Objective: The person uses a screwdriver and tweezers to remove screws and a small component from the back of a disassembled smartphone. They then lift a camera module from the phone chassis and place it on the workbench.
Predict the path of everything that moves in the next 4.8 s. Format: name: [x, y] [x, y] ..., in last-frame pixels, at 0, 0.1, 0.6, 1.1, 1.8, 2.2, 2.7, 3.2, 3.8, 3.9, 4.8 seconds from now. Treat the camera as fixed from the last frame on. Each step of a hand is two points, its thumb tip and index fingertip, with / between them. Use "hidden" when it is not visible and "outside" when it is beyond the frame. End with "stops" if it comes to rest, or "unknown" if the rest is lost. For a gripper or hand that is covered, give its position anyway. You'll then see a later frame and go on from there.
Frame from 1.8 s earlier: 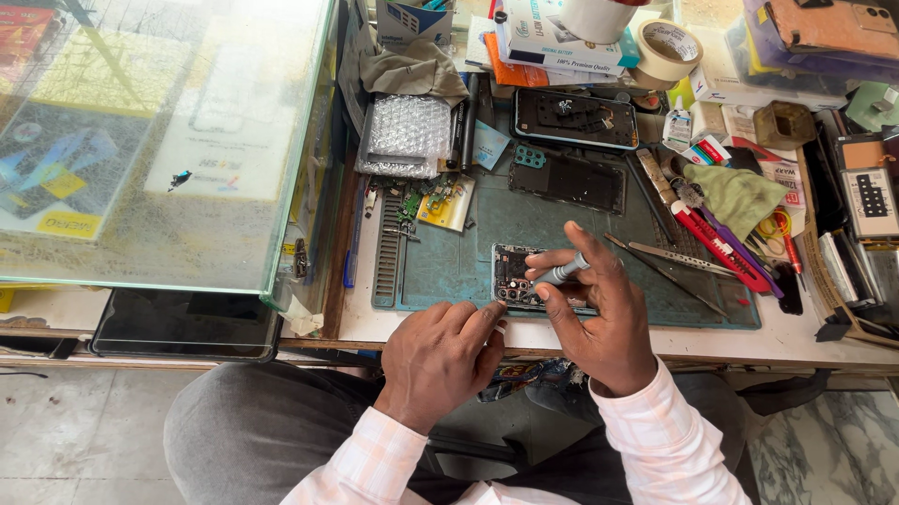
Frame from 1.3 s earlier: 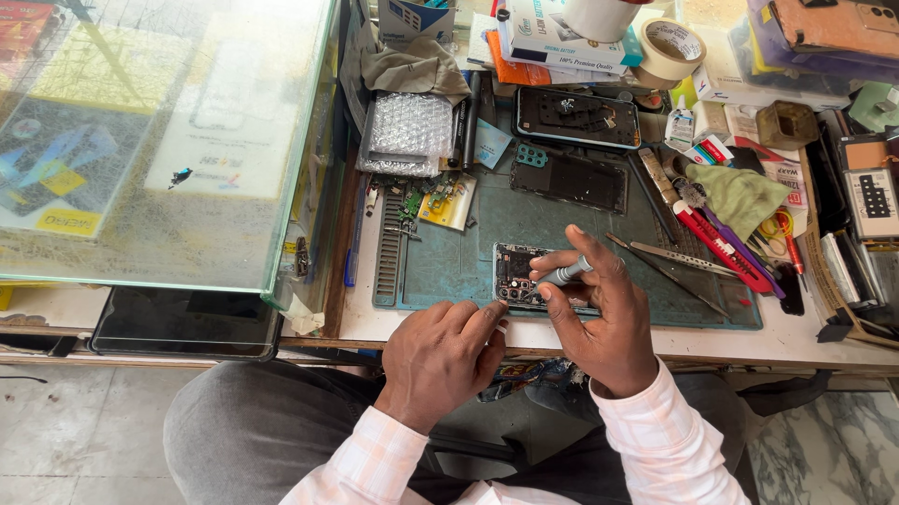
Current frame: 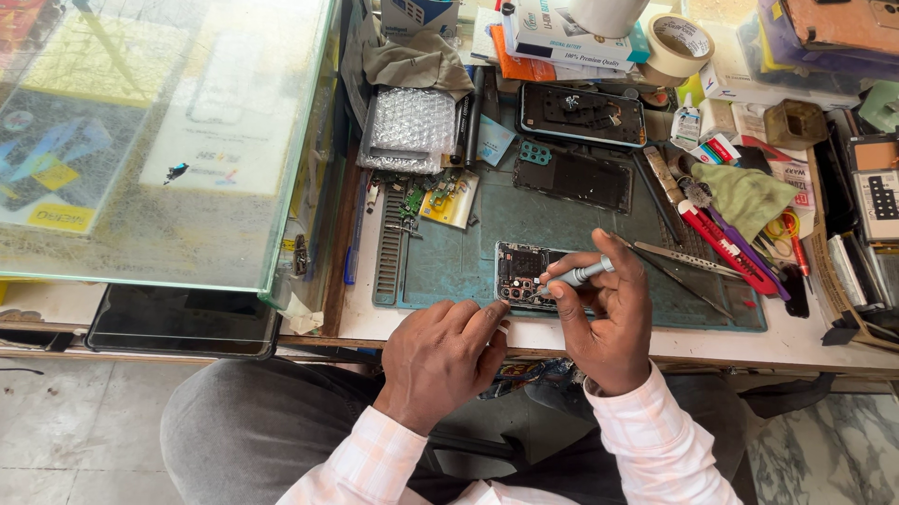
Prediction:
grey precision screwdriver: [573, 276] [574, 272] [580, 264] [580, 267] [582, 271] [609, 273] [685, 287] stops
silver tweezers: [687, 258] [687, 258] [687, 258] [687, 258] [687, 258] [687, 258] [687, 258] [685, 256] [645, 354] [626, 361] [594, 343]
right hand: [554, 288]/[597, 230] [553, 285]/[596, 229] [555, 265]/[593, 218] [552, 271]/[594, 224] [557, 273]/[600, 225] [586, 269]/[628, 222] [648, 289]/[668, 227] [701, 265]/[699, 243] [607, 342]/[630, 338] [582, 351]/[603, 347] [550, 339]/[564, 328]

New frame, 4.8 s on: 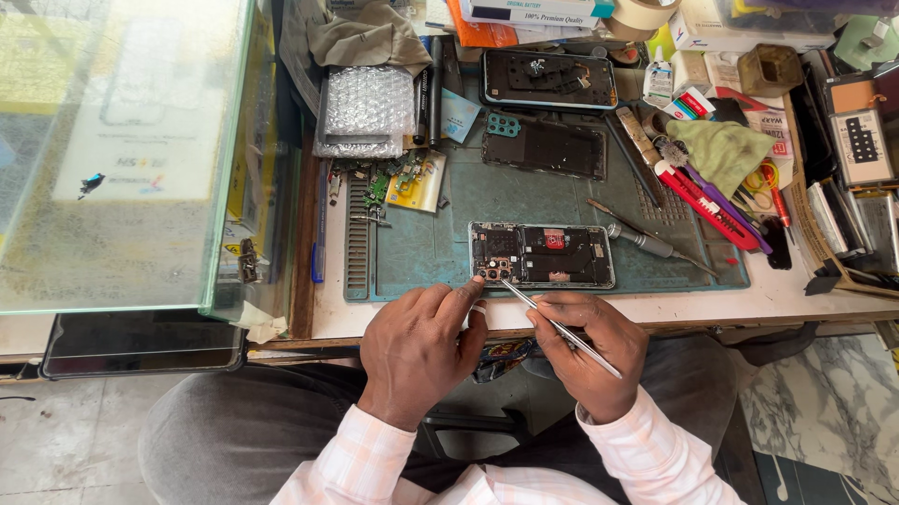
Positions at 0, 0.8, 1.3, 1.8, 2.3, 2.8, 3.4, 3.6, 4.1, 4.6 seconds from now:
silver tweezers: [562, 328] [546, 335] [552, 328] [531, 318] [538, 332] [532, 330] [617, 220] [615, 187] [740, 173] [721, 191]
right hand: [532, 317]/[545, 306] [521, 315]/[533, 314] [524, 314]/[542, 313] [516, 325]/[526, 322] [509, 314]/[533, 318] [507, 319]/[522, 318] [587, 207]/[605, 211] [583, 174]/[603, 176] [695, 175]/[720, 194] [647, 240]/[657, 212]

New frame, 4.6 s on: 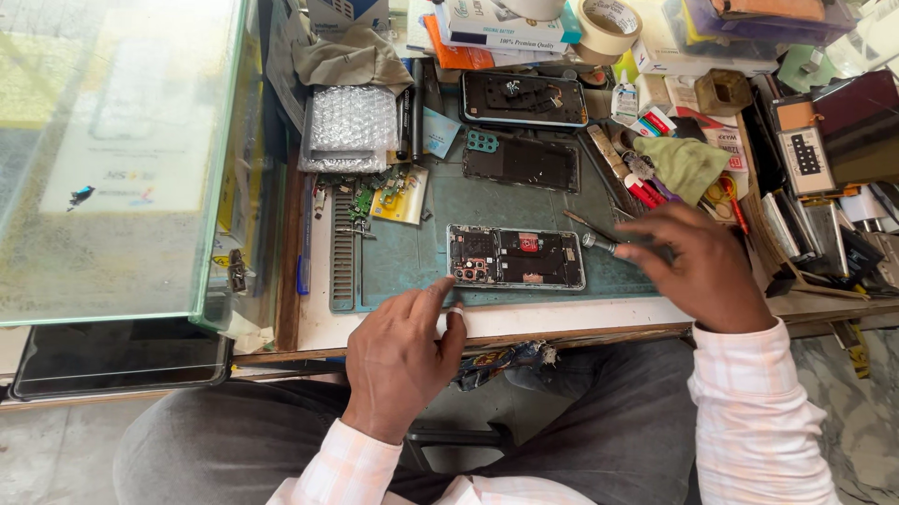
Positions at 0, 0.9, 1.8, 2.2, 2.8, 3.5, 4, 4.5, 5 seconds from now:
grey precision screwdriver: [625, 252] [456, 207] [446, 212] [445, 214] [433, 212] stops
silver tweezers: [685, 204] [650, 239] stops
left hand: [452, 311]/[448, 278] [458, 316]/[452, 297] [466, 331]/[461, 306] stops
right hand: [620, 251]/[628, 224] [463, 238]/[478, 170] [457, 264]/[487, 201] [451, 266]/[481, 207] [458, 257]/[462, 201] [502, 235]/[469, 191] stops

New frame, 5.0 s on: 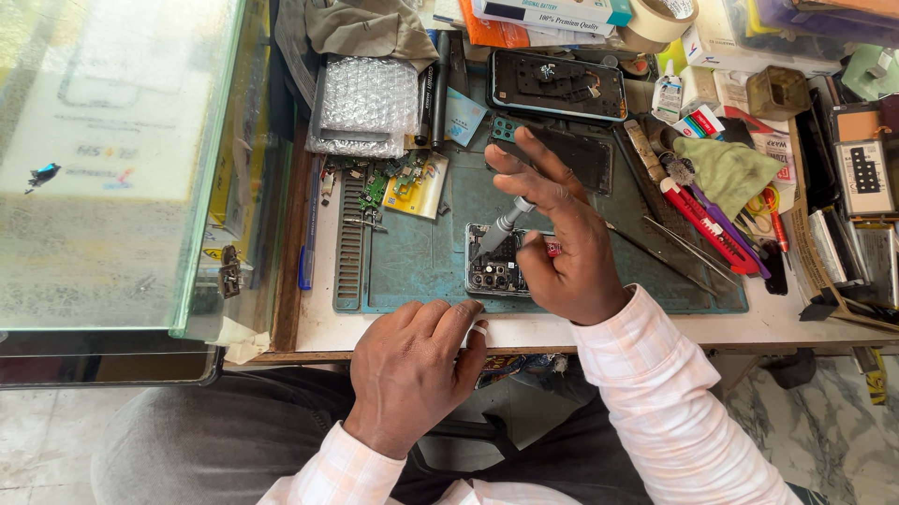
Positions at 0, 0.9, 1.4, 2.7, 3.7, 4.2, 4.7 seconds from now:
grey precision screwdriver: [496, 234] [500, 235] [501, 233] [634, 122] [663, 231] [681, 244] [681, 244]
left hand: [478, 329]/[471, 307] [477, 330]/[473, 305] [477, 329]/[472, 307] [469, 322]/[464, 286] [473, 315]/[468, 281] [468, 315]/[466, 281] [459, 295]/[455, 268]
right hand: [525, 232]/[500, 186] [515, 237]/[499, 178] [500, 239]/[505, 166] [611, 125]/[623, 114] [635, 236]/[648, 213] [555, 298]/[564, 213] [552, 302]/[582, 231]

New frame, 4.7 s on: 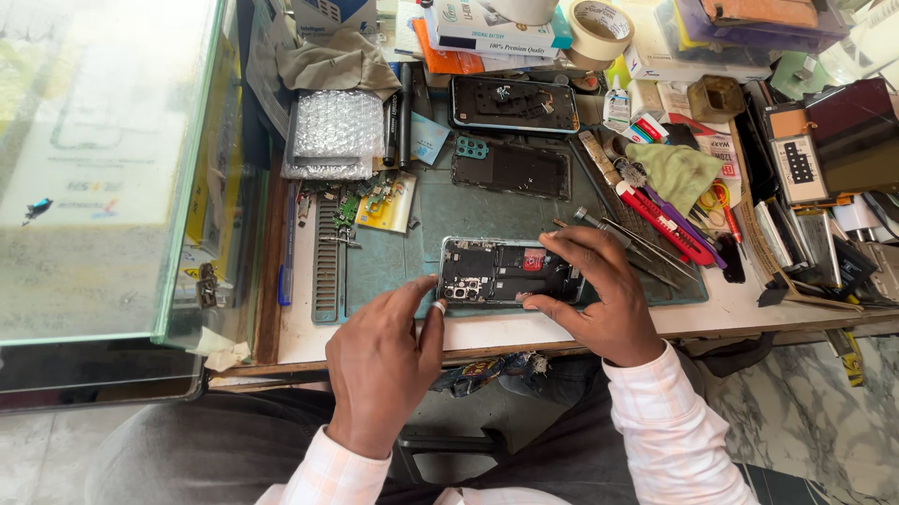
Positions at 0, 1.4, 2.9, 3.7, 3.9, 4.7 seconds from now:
right hand: [526, 307]/[545, 238] [522, 305]/[541, 242] [525, 307]/[552, 293] [525, 299]/[557, 275] [522, 299]/[550, 263] [657, 257]/[663, 241]

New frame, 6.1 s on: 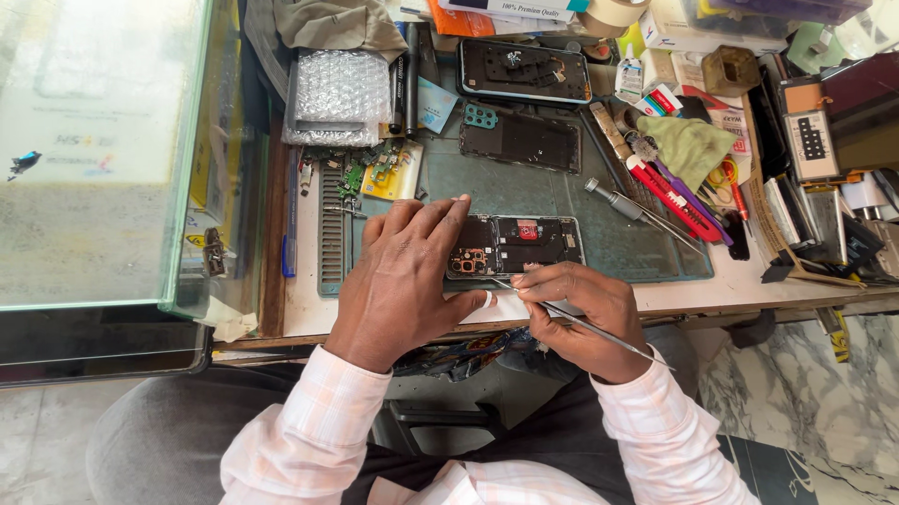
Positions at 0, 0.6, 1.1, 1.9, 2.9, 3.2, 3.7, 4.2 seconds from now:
thin metal pry tool: [580, 324] [566, 341] [566, 341] [551, 348] [583, 333] [585, 324] [598, 328] [612, 311]
black camera and motherboard cover: [472, 247] [472, 247] [472, 247] [469, 250] [463, 242] [447, 241] [440, 243] [437, 241]
left hand: [483, 304]/[461, 194] [489, 296]/[463, 202] [465, 286]/[461, 209] [468, 287]/[460, 212] [459, 284]/[453, 194] [444, 283]/[441, 199] [438, 288]/[438, 195] [436, 285]/[435, 193]
right hand: [526, 304]/[529, 293] [518, 309]/[524, 308] [518, 314]/[530, 313] [506, 314]/[515, 314] [538, 305]/[545, 299] [547, 300]/[555, 294] [552, 299]/[561, 291] [580, 288]/[563, 269]

